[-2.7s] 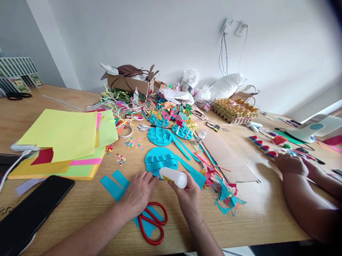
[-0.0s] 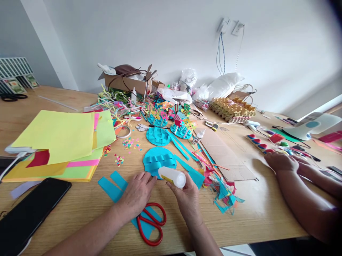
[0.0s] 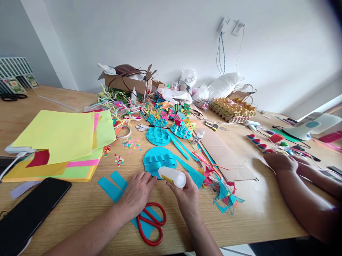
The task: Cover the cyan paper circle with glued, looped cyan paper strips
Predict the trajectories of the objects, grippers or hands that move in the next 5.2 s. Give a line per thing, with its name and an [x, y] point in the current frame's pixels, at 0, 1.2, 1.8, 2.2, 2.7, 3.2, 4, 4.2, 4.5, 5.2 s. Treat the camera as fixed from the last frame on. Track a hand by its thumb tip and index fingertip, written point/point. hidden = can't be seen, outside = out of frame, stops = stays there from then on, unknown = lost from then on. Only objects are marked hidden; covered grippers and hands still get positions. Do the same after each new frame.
white glue bottle with yellow label: [172, 176] [172, 180] [173, 179] [180, 177] [190, 177] [197, 176] [189, 172] stops
left hand: [151, 186]/[158, 179] [151, 186]/[159, 178] [151, 186]/[158, 178] [149, 186]/[158, 178] [147, 187]/[157, 181] [162, 195]/[170, 193] [166, 189]/[174, 180] [166, 189]/[174, 180] stops
right hand: [168, 182]/[172, 173] [168, 184]/[171, 174] [168, 185]/[172, 174] [180, 181]/[184, 175] [197, 178]/[196, 176] [197, 179]/[201, 171] [185, 176]/[189, 171] [185, 175]/[188, 171] stops

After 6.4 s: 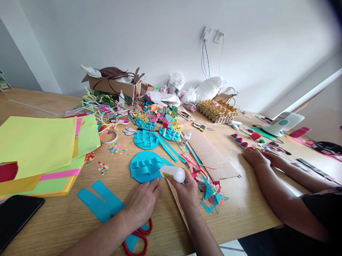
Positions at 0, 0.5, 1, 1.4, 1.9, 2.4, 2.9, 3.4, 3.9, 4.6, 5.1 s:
white glue bottle with yellow label: [173, 173] [175, 174] [175, 173] [173, 173] [173, 173] [180, 172] [190, 173] [186, 174] [184, 176] [192, 178] [176, 176]
left hand: [154, 194]/[161, 188] [154, 195]/[161, 187] [155, 195]/[161, 188] [155, 194]/[161, 188] [155, 194]/[161, 188] [153, 195]/[161, 188] [152, 197]/[161, 192] [158, 206]/[166, 202] [154, 200]/[162, 193] [181, 204]/[181, 186] [183, 181]/[176, 169]
right hand: [169, 177]/[173, 175] [170, 177]/[174, 175] [170, 177]/[174, 174] [170, 176]/[174, 174] [170, 176]/[174, 174] [179, 175]/[182, 171] [195, 173]/[193, 173] [189, 174]/[187, 172] [182, 179]/[185, 172] [200, 182]/[193, 178] [185, 188]/[183, 177]

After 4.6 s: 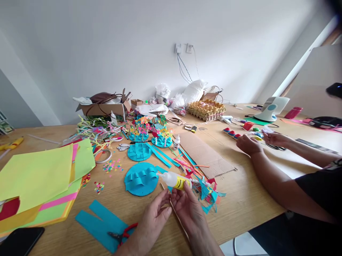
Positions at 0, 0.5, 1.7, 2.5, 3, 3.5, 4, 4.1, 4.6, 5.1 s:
white glue bottle with yellow label: [176, 181] [160, 181] [171, 145] stops
thin wooden stick: [178, 217] [178, 217] [178, 217] [173, 204] [162, 190] [162, 190] [162, 192] [162, 192] stops
left hand: [171, 208]/[172, 190] [167, 184]/[164, 174] [139, 221]/[152, 211] [137, 183]/[143, 178] [142, 184]/[148, 177] [145, 183]/[148, 179] [148, 181]/[151, 175] [148, 181]/[151, 175] [148, 181]/[152, 176] [150, 180]/[152, 180]
right hand: [184, 183]/[181, 180] [171, 191]/[171, 181] [168, 152]/[170, 147] [188, 219]/[184, 224] [171, 205]/[164, 196] [170, 204]/[163, 196] [171, 206]/[163, 197] [171, 206]/[163, 198] [171, 207]/[163, 198] [172, 209]/[164, 200]

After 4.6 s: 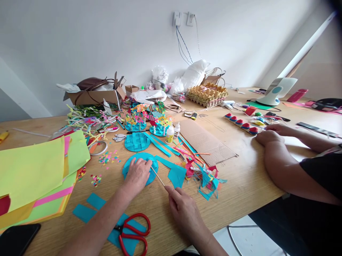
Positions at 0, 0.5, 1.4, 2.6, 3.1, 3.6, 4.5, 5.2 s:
thin wooden stick: [162, 183] [163, 184] [163, 185] [163, 183] [163, 184] [163, 184] [163, 186] [150, 197]
left hand: [147, 172]/[151, 167] [149, 170]/[151, 171] [149, 172]/[151, 171] [149, 187]/[154, 186] [148, 189]/[154, 187] [148, 188]/[154, 185] [148, 192]/[155, 186] [126, 182]/[130, 172]
right hand: [172, 197]/[164, 188] [172, 198]/[164, 189] [172, 198]/[163, 190] [172, 196]/[164, 188] [171, 198]/[164, 191] [171, 195]/[163, 189] [173, 200]/[164, 192] [162, 213]/[153, 204]

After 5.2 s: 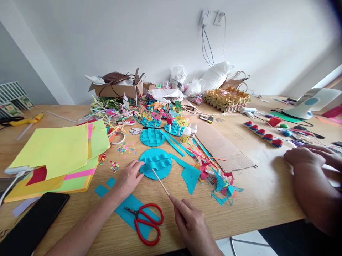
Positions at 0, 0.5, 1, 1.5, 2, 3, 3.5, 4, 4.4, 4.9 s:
left hand: [142, 172]/[147, 164] [143, 172]/[148, 163] [143, 171]/[148, 163] [144, 170]/[149, 162] [144, 170]/[151, 166] [145, 171]/[151, 169] [144, 171]/[151, 167] [142, 170]/[149, 167] [145, 179]/[154, 179] [145, 181]/[152, 179]
right hand: [177, 207]/[168, 197] [176, 207]/[167, 198] [174, 200]/[166, 190] [173, 201]/[164, 191] [173, 203]/[163, 192] [173, 205]/[163, 194] [172, 202]/[163, 192] [173, 201]/[164, 191] [173, 198]/[163, 191] [171, 202]/[162, 192]

